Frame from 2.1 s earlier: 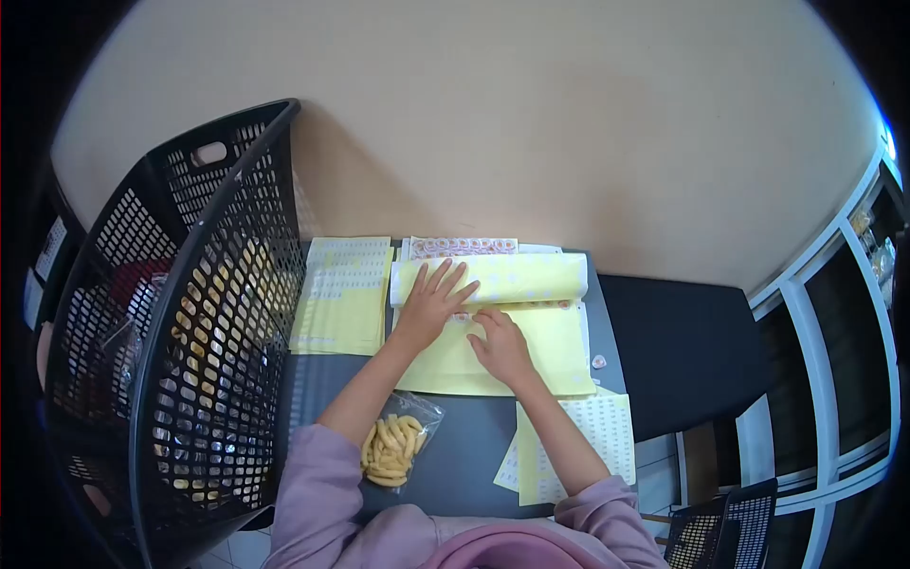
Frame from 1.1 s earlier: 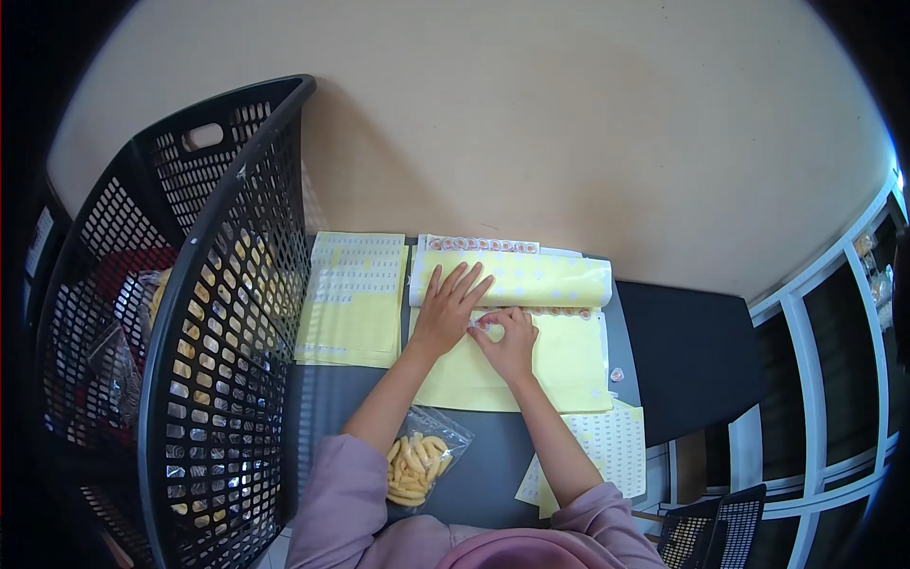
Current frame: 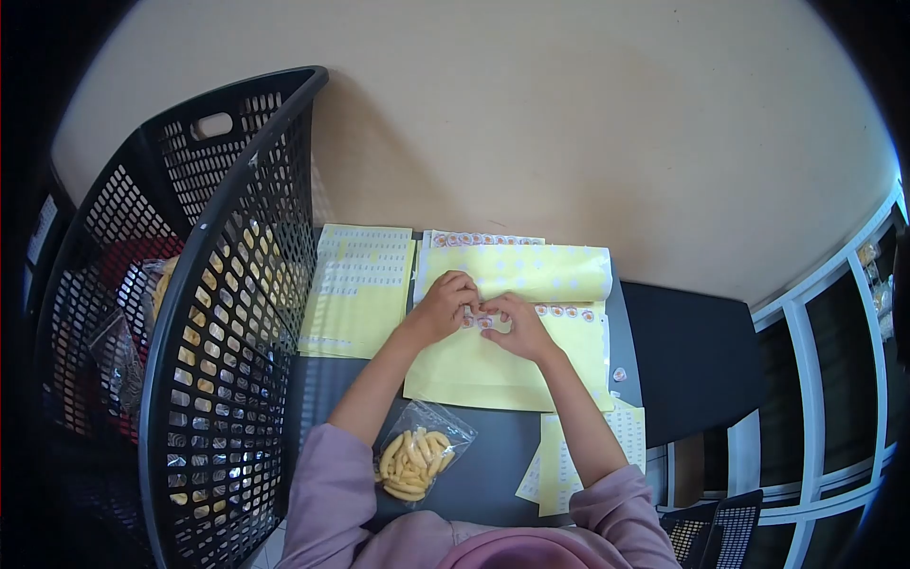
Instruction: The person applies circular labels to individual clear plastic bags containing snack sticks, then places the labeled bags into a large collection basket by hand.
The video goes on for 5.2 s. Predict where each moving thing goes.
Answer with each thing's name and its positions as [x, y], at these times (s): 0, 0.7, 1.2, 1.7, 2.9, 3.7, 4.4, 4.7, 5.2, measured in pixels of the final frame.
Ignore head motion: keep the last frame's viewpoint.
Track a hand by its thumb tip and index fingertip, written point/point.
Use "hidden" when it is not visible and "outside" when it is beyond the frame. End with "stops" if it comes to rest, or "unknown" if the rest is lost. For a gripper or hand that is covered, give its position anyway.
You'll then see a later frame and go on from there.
clear bag of yellow snack sticks: [419, 454] [419, 454] [419, 454] [419, 454] [419, 454] [419, 454] [467, 442] stops
large yellow-backed sheet of round stickers: [515, 273] [515, 273] [514, 272] [511, 268] [507, 341] stops
round pink and orange sticker: [485, 321] [483, 323] [484, 322] [485, 320] [502, 439] [476, 454] [482, 450] [478, 452] [471, 454]
left hand: [462, 306]/[473, 308] [469, 325]/[465, 323] [468, 320]/[465, 316] [463, 314]/[462, 313] [496, 448]/[468, 423] [448, 485]/[415, 447] [470, 471]/[454, 436] [476, 478]/[464, 436] [478, 480]/[464, 434]
right hand: [484, 335]/[484, 312] [481, 331]/[486, 321] [473, 332]/[486, 319] [472, 334]/[487, 318] [522, 426]/[507, 442] [483, 458]/[479, 458] [493, 455]/[498, 447] [491, 454]/[496, 449] [484, 458]/[487, 453]

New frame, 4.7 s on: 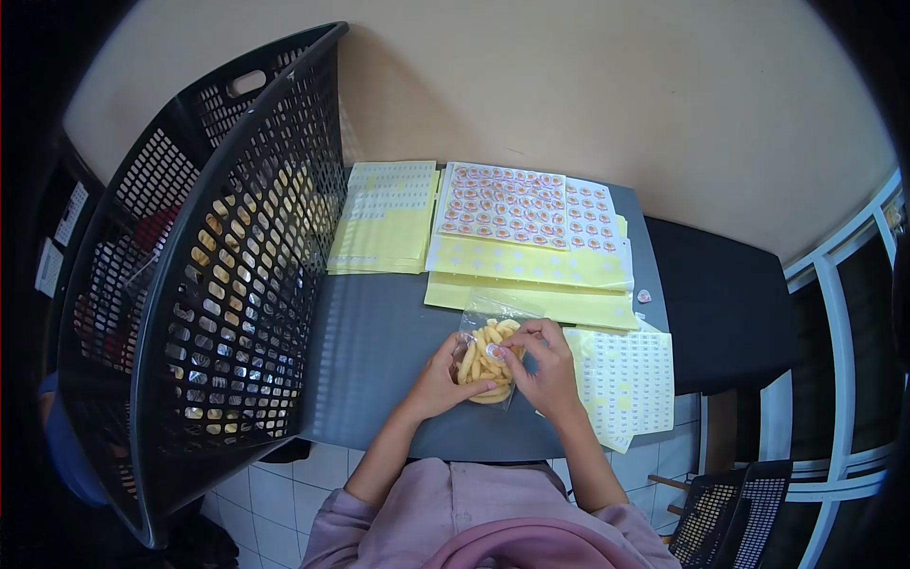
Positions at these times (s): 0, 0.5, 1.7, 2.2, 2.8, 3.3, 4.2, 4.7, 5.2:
clear bag of yellow snack sticks: [488, 354] [488, 351] [511, 379] [504, 375] [524, 358] [510, 341] [539, 360] [546, 347] [526, 348]
round pink and orange sticker: [493, 351] [486, 354] [515, 389] [507, 376] [525, 346] hidden hidden [549, 339] [529, 350]
left hand: [492, 384]/[481, 339] [494, 386]/[481, 337] [507, 375]/[503, 356] [514, 382]/[499, 353] [521, 332]/[535, 336] [519, 318]/[546, 327] [557, 327]/[573, 342] [550, 318]/[540, 307] [539, 347]/[523, 316]
right hand: [506, 352]/[511, 345] [499, 357]/[502, 350] [511, 395]/[563, 332] [575, 370]/[606, 342] [577, 369]/[602, 344] [573, 368]/[613, 336] [596, 362]/[602, 357] [617, 357]/[616, 355] [572, 371]/[569, 355]

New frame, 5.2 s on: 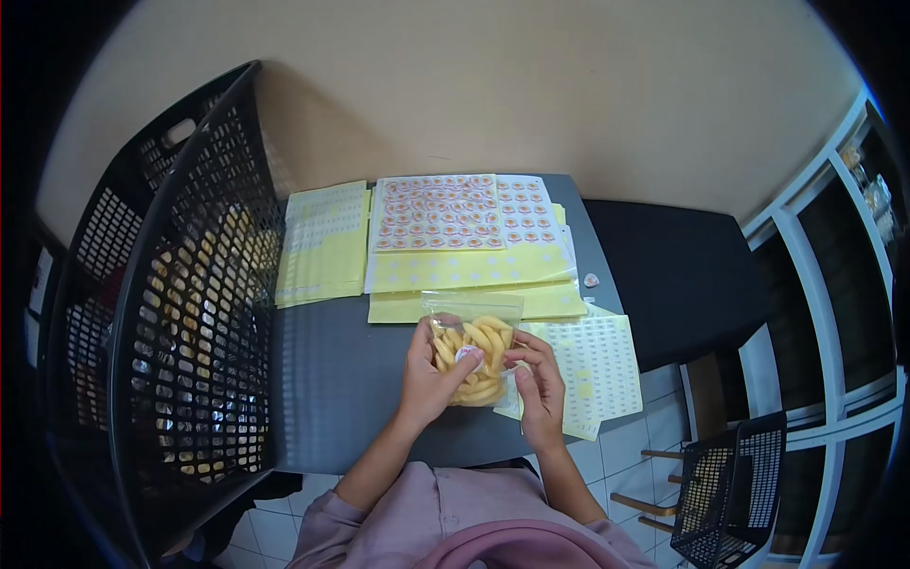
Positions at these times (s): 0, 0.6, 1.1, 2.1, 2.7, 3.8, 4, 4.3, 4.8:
clear bag of yellow snack sticks: [471, 353] [467, 360] [476, 353] [481, 357] [500, 366] [617, 201] [600, 191] [596, 187] [601, 180]
round pink and orange sticker: [468, 356] hidden hidden hidden hidden [618, 202] [601, 191] [595, 188] hidden
small white label: [509, 371] [477, 367] [450, 354] [452, 351] [478, 347] [605, 175] [591, 167] [586, 164] hidden
left hand: [477, 351]/[457, 323] [468, 364]/[454, 339] [464, 379]/[450, 343] [475, 383]/[460, 354] [495, 382]/[486, 349] [454, 399]/[430, 375] [451, 394]/[432, 375] [454, 392]/[439, 375] [416, 420]/[422, 431]
right hand: [513, 370]/[508, 354] [484, 361]/[501, 360] [451, 365]/[455, 383] [450, 370]/[464, 364] [488, 370]/[496, 357] [622, 212]/[628, 202] [604, 202]/[608, 196] [602, 196]/[607, 192] [610, 176]/[605, 173]

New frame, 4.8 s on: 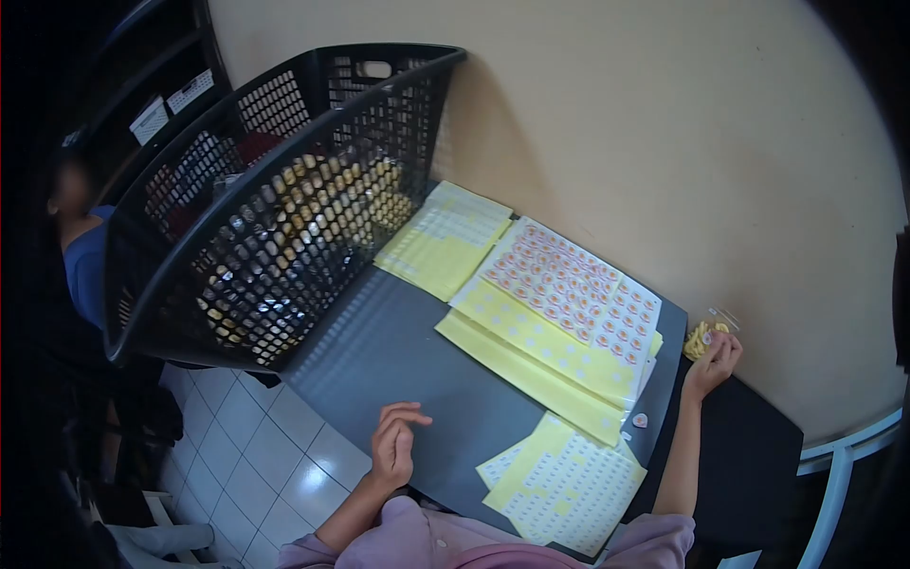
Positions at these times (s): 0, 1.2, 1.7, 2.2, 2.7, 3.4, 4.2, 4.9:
clear bag of yellow snack sticks: hidden [246, 330] [258, 344] [263, 323] [250, 76] [557, 420] [357, 341] [328, 341]
left hand: [409, 429]/[408, 440] [270, 322]/[298, 303] [252, 343]/[291, 344] [253, 325]/[292, 308] [247, 89]/[285, 38] [634, 374]/[741, 357] [341, 322]/[364, 297] [364, 346]/[363, 325]
right hand: [717, 337]/[715, 331] [328, 360]/[325, 339] [324, 352]/[325, 340] [330, 354]/[331, 340] [350, 318]/[350, 304] [568, 415]/[601, 389] [378, 388]/[414, 360] [368, 339]/[377, 335]

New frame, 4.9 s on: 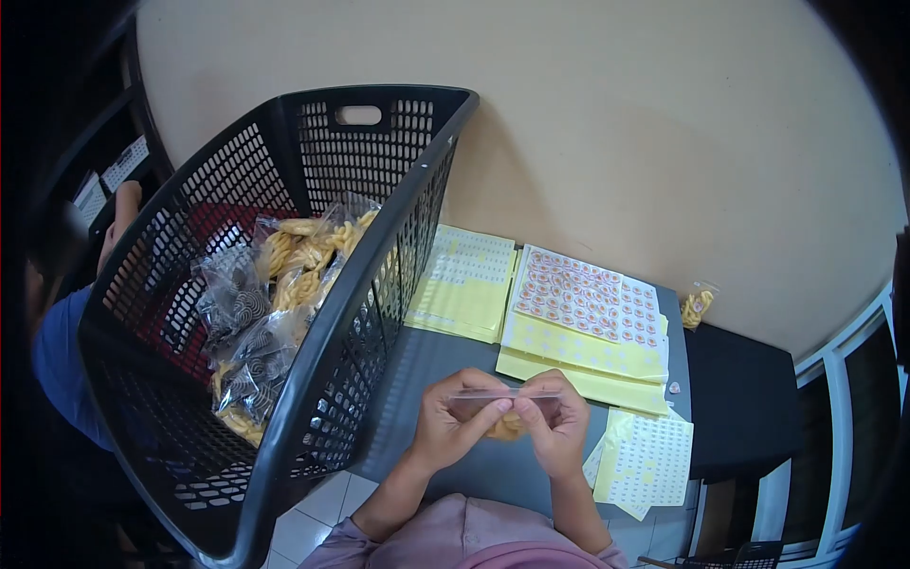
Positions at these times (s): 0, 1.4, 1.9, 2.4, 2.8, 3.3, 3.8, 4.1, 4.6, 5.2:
clear bag of yellow snack sticks: [505, 417] [514, 428] [513, 429] [520, 427] [518, 422] [528, 420] [543, 422] [560, 424] [579, 414] [569, 418]
left hand: [504, 408]/[500, 390] [517, 405]/[486, 380] [522, 412]/[476, 343] [533, 409]/[488, 346] [526, 404]/[479, 346] [526, 395]/[479, 335] [537, 384]/[490, 325] [550, 393]/[530, 337] [561, 393]/[562, 393] [578, 404]/[579, 400]
right hand: [514, 400]/[521, 394] [526, 405]/[534, 402] [535, 410]/[539, 402] [540, 414]/[547, 407] [541, 408]/[542, 405] [573, 399]/[554, 393] unknown

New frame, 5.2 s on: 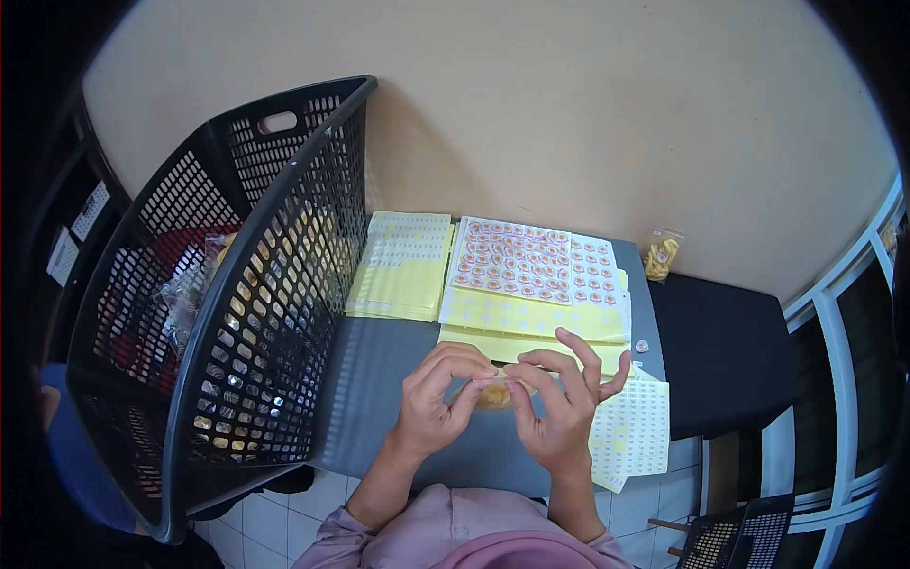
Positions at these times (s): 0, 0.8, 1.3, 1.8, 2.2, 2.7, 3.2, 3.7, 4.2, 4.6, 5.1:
clear bag of yellow snack sticks: [493, 393] [490, 385] [497, 388] [481, 439] stops
large yellow-backed sheet of round stickers: [535, 316] [535, 316] [535, 316] [535, 316] [555, 281] [547, 248] stops
left hand: [488, 378]/[485, 374] [474, 367]/[471, 366] [470, 368]/[467, 370] [474, 352]/[466, 332] [490, 280]/[489, 271] [468, 249]/[466, 246] stops
right hand: [508, 380]/[510, 377] [509, 365]/[513, 367] [538, 371]/[545, 376] [518, 413]/[545, 415] [560, 359]/[554, 352] [522, 299]/[528, 284] [507, 296]/[518, 284] [505, 290]/[519, 283] [510, 288]/[514, 293] [520, 287]/[524, 293] [532, 286]/[534, 290]

